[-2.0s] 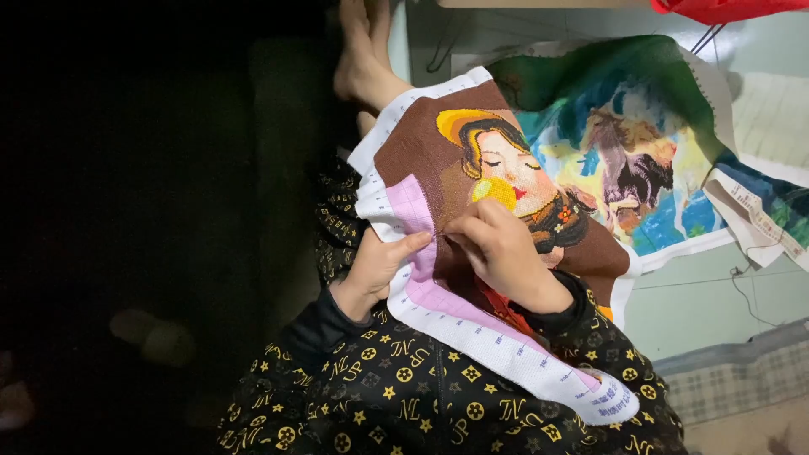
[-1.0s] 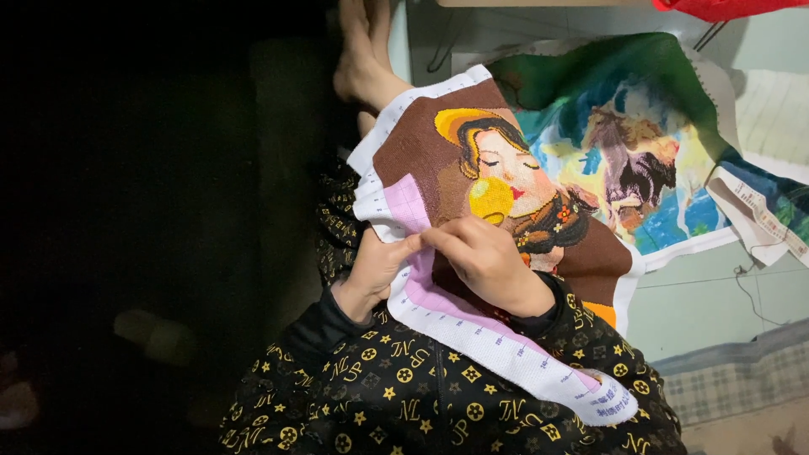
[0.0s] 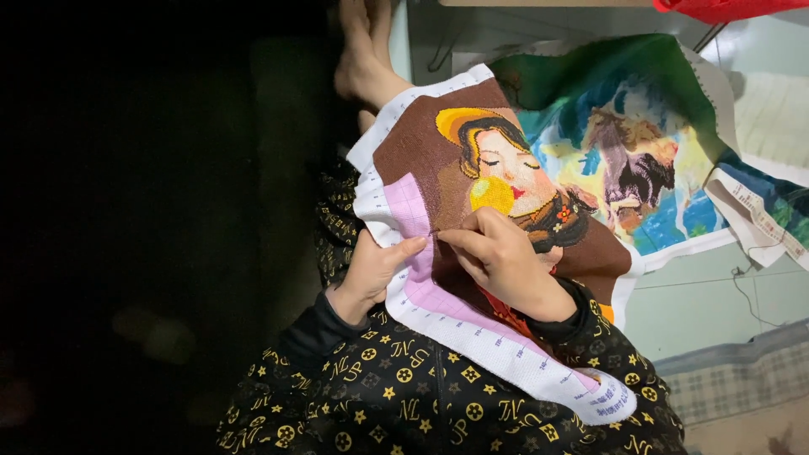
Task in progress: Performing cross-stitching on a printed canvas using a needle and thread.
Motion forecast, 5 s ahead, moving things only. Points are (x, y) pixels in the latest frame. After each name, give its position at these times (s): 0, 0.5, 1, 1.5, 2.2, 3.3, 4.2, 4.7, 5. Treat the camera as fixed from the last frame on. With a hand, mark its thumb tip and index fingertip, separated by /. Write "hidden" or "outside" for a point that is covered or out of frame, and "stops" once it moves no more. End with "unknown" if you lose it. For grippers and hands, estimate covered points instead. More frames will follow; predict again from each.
right hand: (457, 240)/(444, 238) (452, 244)/(442, 239) (456, 234)/(448, 233) (453, 233)/(447, 230) (465, 255)/(446, 258) (454, 237)/(443, 238) (455, 243)/(441, 240) (449, 239)/(445, 237) (457, 233)/(448, 231)

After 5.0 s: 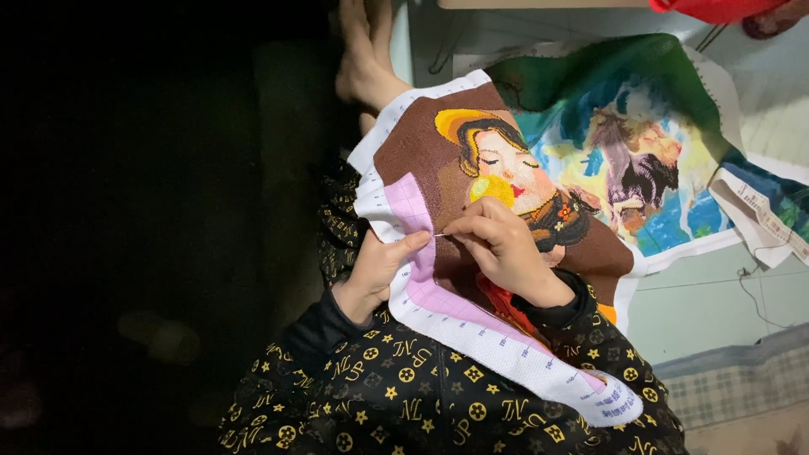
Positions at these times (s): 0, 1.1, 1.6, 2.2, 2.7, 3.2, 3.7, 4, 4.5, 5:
needle with brown thread: (440, 235) (441, 236) (440, 237) (446, 238) (455, 234) (451, 233) (449, 226) (448, 223) (427, 256) (424, 226)
left hand: (436, 239)/(421, 205) (438, 241)/(423, 209) (436, 240)/(422, 208) (441, 243)/(425, 205) (449, 238)/(437, 214) (442, 236)/(431, 202) (444, 230)/(431, 195) (439, 232)/(427, 201) (409, 233)/(398, 205) (416, 234)/(406, 210)
right hand: (458, 232)/(449, 231) (460, 232)/(449, 232) (461, 234)/(447, 232) (462, 240)/(449, 237) (467, 234)/(458, 229) (467, 236)/(454, 232) (469, 230)/(452, 225) (473, 225)/(451, 220) (447, 249)/(433, 250) (447, 229)/(428, 223)

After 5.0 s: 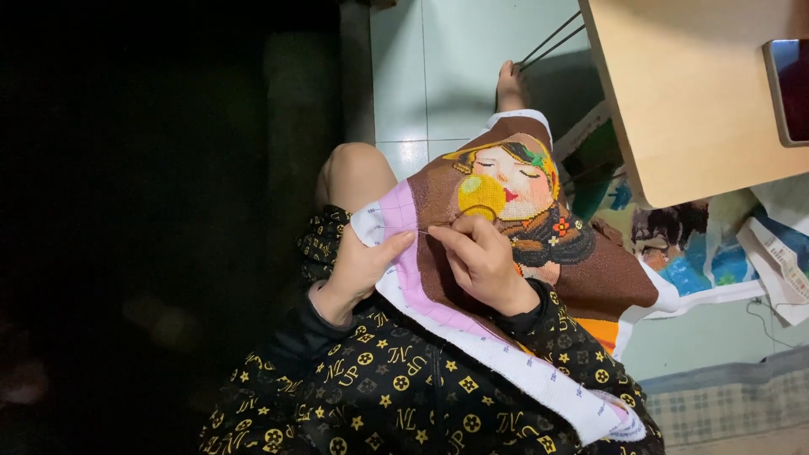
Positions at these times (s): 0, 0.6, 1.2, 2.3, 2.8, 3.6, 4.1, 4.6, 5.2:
needle with brown thread: (425, 231) (421, 229) (422, 229) (430, 226) (429, 226) (432, 228) (434, 229) (433, 229) (475, 291)
right hand: (448, 235)/(429, 228) (444, 237)/(425, 227) (443, 238)/(425, 227) (450, 225)/(438, 225) (457, 228)/(436, 225) (451, 227)/(439, 226) (454, 228)/(440, 227) (449, 228)/(439, 226) (431, 227)/(418, 231)

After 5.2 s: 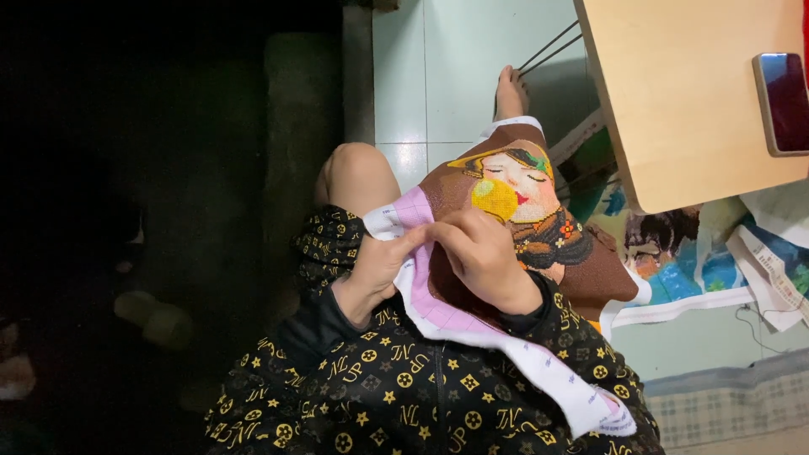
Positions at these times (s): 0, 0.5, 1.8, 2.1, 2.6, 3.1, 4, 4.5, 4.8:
brown cross-stitch portrait canvas: (490, 241) (489, 242) (491, 241) (498, 246) (502, 252) (511, 255) (511, 258) (499, 255) (519, 254)
needle with brown thread: (482, 289) (540, 371) hidden hidden hidden hidden hidden (439, 293) (449, 285)
left hand: (436, 234)/(426, 216) (419, 229)/(421, 211) (429, 235)/(428, 203) (439, 240)/(441, 204) (446, 229)/(456, 207) (412, 173)/(438, 174) (440, 194)/(448, 214) (431, 185)/(435, 213) (449, 223)/(449, 202)
right hand: (438, 226)/(426, 229) (595, 429)/(574, 429) (480, 275)/(473, 277) (480, 282)/(472, 285) (465, 291)/(452, 289) (463, 304)/(449, 300) (452, 295)/(441, 298) (455, 297)/(444, 298) (471, 290)/(460, 290)

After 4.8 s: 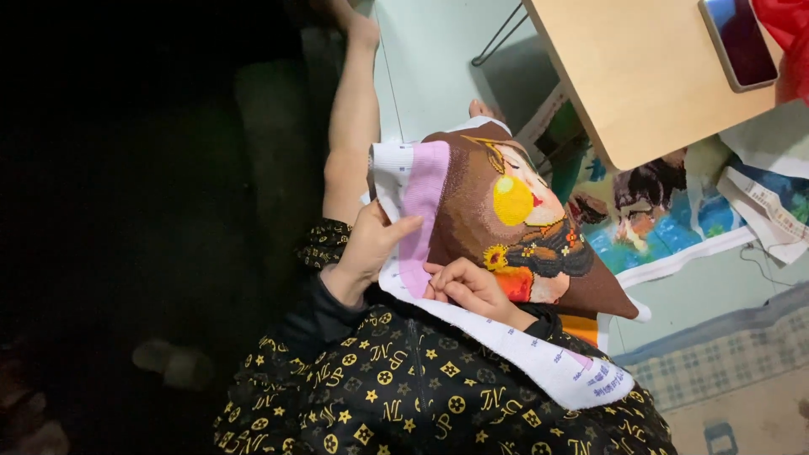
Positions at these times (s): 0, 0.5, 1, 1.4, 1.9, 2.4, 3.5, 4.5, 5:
brown cross-stitch portrait canvas: (493, 244) (486, 241) (480, 240) (481, 237) (484, 239) (482, 239) stops
needle with brown thread: (430, 283) (432, 257) (434, 226) (431, 222) (433, 223) (436, 224) hidden (429, 224) (424, 228)
right hand: (451, 285)/(442, 287) (660, 196)/(661, 191) (450, 226)/(441, 226) (448, 226)/(438, 223) (452, 229)/(439, 224) (448, 222)/(443, 220) (546, 267)/(513, 270) (449, 229)/(439, 226) (446, 238)/(431, 233)

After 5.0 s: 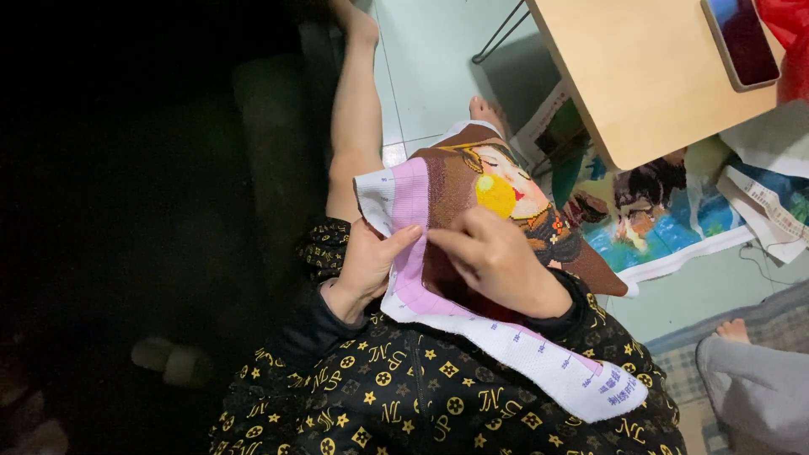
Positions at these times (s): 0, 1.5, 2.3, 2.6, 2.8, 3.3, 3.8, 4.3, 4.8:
needle with brown thread: (426, 231) (435, 226) (437, 226) (436, 226) (435, 227) (484, 231) (544, 236) (434, 227) (431, 228)
right hand: (449, 241)/(433, 237) (446, 226)/(442, 222) (452, 224)/(444, 223) (451, 225)/(443, 223) (447, 225)/(442, 223) (434, 223)/(420, 230) (609, 234)/(605, 229) (452, 229)/(440, 228) (451, 232)/(440, 229)

